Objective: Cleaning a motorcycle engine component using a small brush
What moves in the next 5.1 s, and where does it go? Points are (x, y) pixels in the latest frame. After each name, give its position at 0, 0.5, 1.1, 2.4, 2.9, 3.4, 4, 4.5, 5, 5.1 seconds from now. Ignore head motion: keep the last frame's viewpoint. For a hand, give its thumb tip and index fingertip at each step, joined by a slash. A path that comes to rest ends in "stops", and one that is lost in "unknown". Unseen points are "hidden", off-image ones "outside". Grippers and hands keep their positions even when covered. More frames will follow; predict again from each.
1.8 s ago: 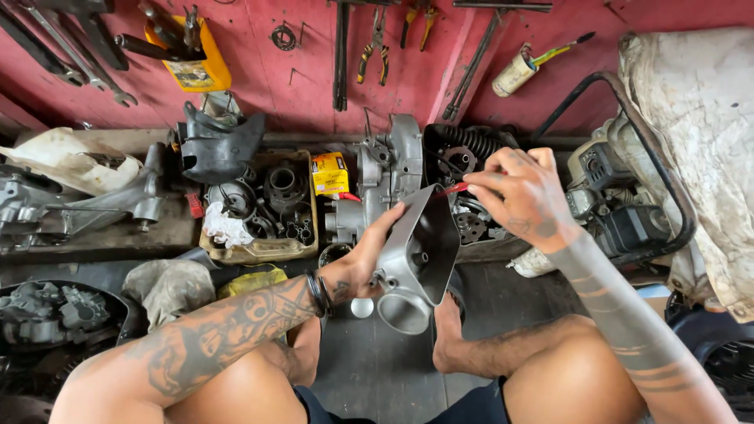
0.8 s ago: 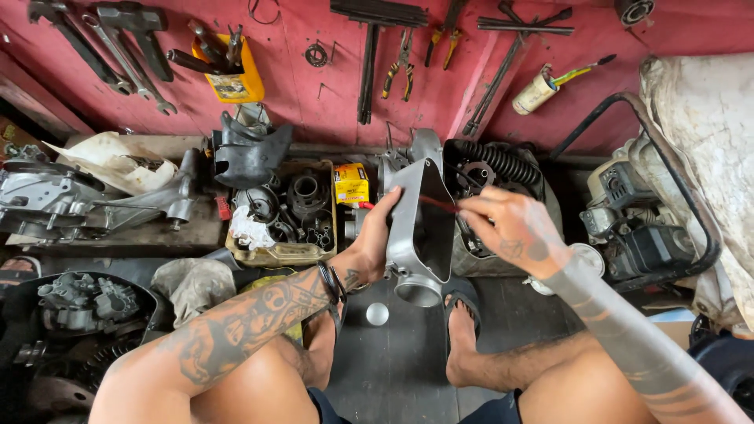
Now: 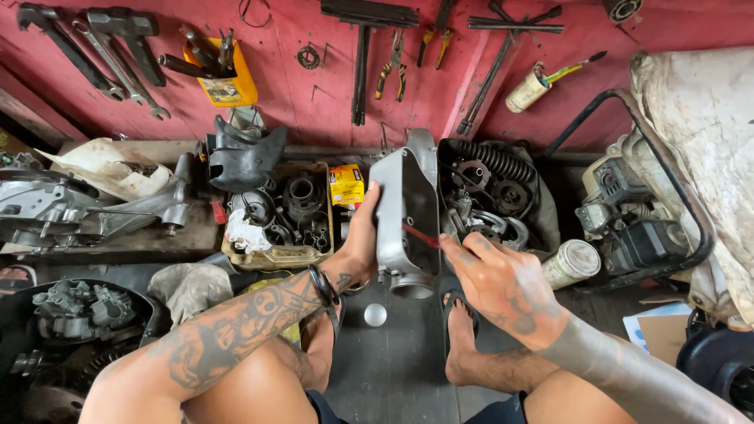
silver metal engine housing: (404, 221) (392, 213) (379, 210) (380, 215) (387, 211) (392, 230) (393, 233) (400, 231) (397, 235) (397, 236)
red toothbrush: (430, 240) (427, 237) (419, 244) (431, 221) (420, 232) (434, 231) (449, 219) (437, 235) stops
left hand: (375, 176)/(391, 192) (367, 180)/(389, 192) (348, 178)/(379, 197) (338, 180)/(378, 198) (352, 177)/(380, 210) (385, 190)/(395, 214) (398, 189)/(399, 193) (401, 189)/(385, 194) stops
right hand: (455, 254)/(446, 241) (453, 247)/(438, 239) (450, 249)/(430, 241) (471, 244)/(452, 228) (457, 243)/(444, 236) (466, 237)/(455, 232) (480, 233)/(469, 226) (466, 247)/(455, 239) (470, 240)/(457, 233) (472, 238)/(458, 231)

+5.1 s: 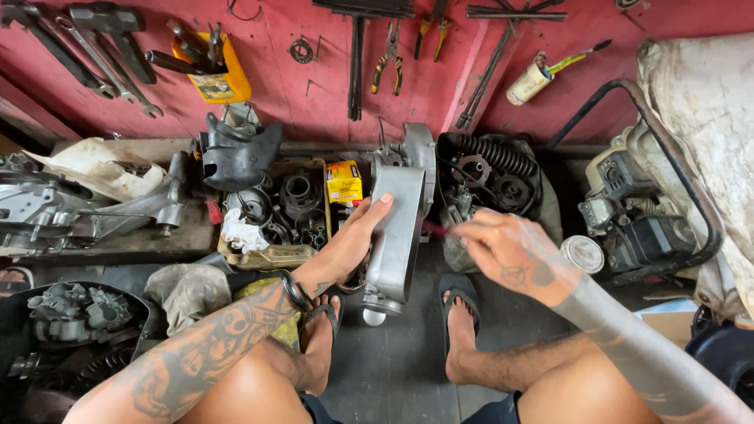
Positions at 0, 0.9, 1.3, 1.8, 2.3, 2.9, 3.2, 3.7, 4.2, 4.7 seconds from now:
silver metal engine housing: (395, 238) (393, 236) (392, 236) (388, 228) (382, 225) (387, 228) (383, 225) (386, 228) (384, 227) (398, 233)
red toothbrush: (438, 230) (436, 236) (436, 234) (436, 258) (432, 253) (427, 244) (426, 247) (429, 284) (435, 282) (462, 271)
left hand: (396, 190)/(380, 195) (394, 190)/(381, 196) (401, 188)/(390, 196) (388, 187)/(377, 193) (391, 177)/(380, 182) (385, 182)/(389, 197) (389, 176)/(387, 194) (400, 180)/(391, 184) (398, 178)/(396, 181) (408, 190)/(408, 187)
right hand: (473, 239)/(458, 232) (467, 246)/(454, 239) (463, 242)/(449, 240) (464, 266)/(453, 263) (463, 261)/(450, 258) (460, 251)/(446, 249) (456, 255)/(446, 253) (453, 291)/(440, 287) (458, 288)/(444, 283) (500, 284)/(486, 272)

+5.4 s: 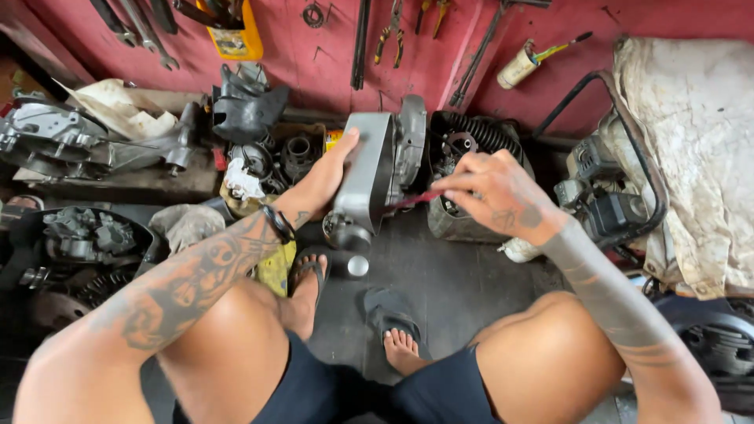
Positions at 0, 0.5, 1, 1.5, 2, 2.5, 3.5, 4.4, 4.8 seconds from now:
silver metal engine housing: (364, 177) (363, 178) (368, 180) (362, 193) (360, 186) (358, 182) (358, 180) (358, 184) (352, 185)
red toothbrush: (422, 198) (412, 207) (426, 170) (425, 169) (403, 209) (420, 179) (410, 196) (424, 171) (409, 177)
left hand: (380, 127)/(381, 139) (363, 129)/(365, 145) (346, 139)/(363, 163) (346, 149)/(360, 171) (347, 140)/(357, 160) (345, 138)/(355, 159) (352, 135)/(363, 160) (348, 141)/(358, 172) (345, 138)/(355, 163)
right hand: (452, 191)/(439, 190) (435, 201)/(426, 199) (452, 168)/(455, 169) (447, 165)/(457, 173) (418, 202)/(420, 205) (438, 174)/(442, 181) (430, 183)/(431, 196) (443, 166)/(446, 175) (426, 170)/(430, 182)

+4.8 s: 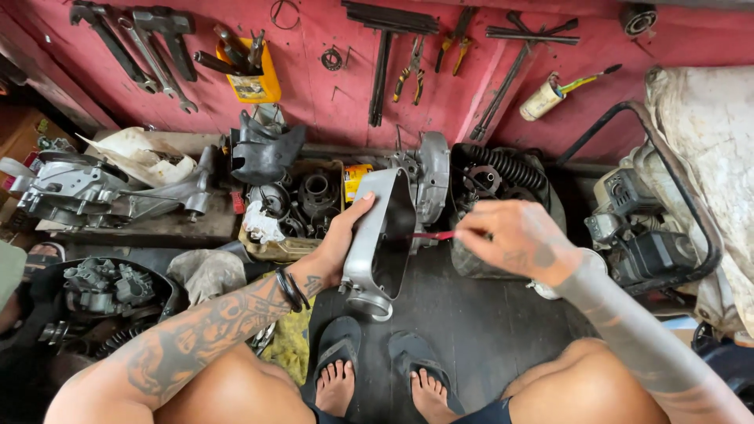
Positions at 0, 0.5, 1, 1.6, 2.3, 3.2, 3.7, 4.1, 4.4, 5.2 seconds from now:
silver metal engine housing: (379, 240) (387, 236) (387, 240) (390, 248) (389, 246) (390, 265) (390, 259) (391, 254) stops
red toothbrush: (442, 236) (431, 270) (442, 245) (460, 226) (464, 232) (447, 234) (459, 218) (473, 192) (479, 187) (471, 192)
left hand: (373, 196)/(381, 213) (379, 192)/(387, 212) (384, 197)/(387, 214) (387, 203)/(390, 222) (391, 199)/(393, 225) (400, 218)/(396, 236) (396, 209)/(393, 231) (392, 207)/(393, 231) stops
right hand: (461, 230)/(464, 240) (443, 263)/(451, 260) (464, 245)/(464, 240) (484, 224)/(482, 219) (483, 231)/(484, 228) (464, 229)/(461, 223) (477, 214)/(471, 208) (491, 193)/(493, 187) (504, 183)/(505, 179) (493, 186)/(494, 184)

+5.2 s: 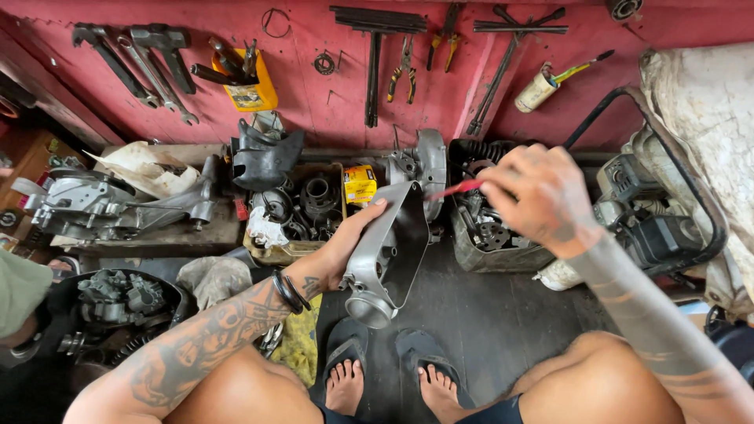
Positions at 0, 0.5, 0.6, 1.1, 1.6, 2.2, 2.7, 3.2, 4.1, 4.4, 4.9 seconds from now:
red toothbrush: (463, 187) (476, 195) (463, 208) (466, 224) (467, 226) (455, 260) (460, 241) (458, 237) (444, 243) (439, 245) (429, 262)
right hand: (485, 180)/(485, 178) (498, 185)/(497, 184) (484, 198)/(483, 196) (483, 211)/(483, 217) (489, 218)/(490, 228) (479, 257)/(480, 254) (483, 233)/(485, 239) (480, 229)/(480, 233) (472, 235)/(467, 234) (464, 237)/(460, 236) (454, 251)/(451, 250)

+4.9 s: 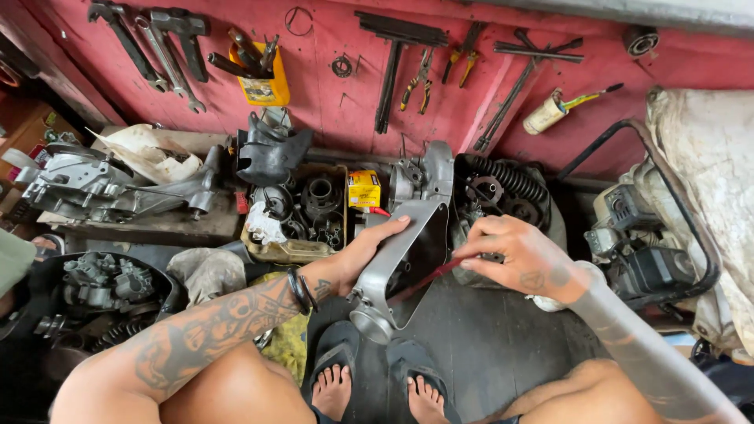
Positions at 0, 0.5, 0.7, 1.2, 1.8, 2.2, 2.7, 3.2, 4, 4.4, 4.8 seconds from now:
red toothbrush: (439, 272) (452, 253) (447, 254) (444, 252) (444, 255) (465, 231) (479, 234) (479, 234) (473, 244) (474, 249) (460, 280)
left hand: (405, 220)/(403, 237) (403, 219)/(401, 237) (404, 220)/(403, 238) (404, 224)/(404, 241) (401, 223)/(400, 241) (403, 221)/(404, 240) (402, 220)/(403, 238) (398, 213)/(411, 238) stops
right hand: (465, 263)/(462, 262) (482, 247)/(480, 242) (477, 243)/(473, 242) (470, 245)/(469, 244) (475, 245)/(474, 244) (492, 230)/(490, 230) (504, 233)/(501, 231) (504, 237)/(505, 232) (503, 244)/(506, 245) (500, 255)/(502, 254) (487, 276)/(488, 277)

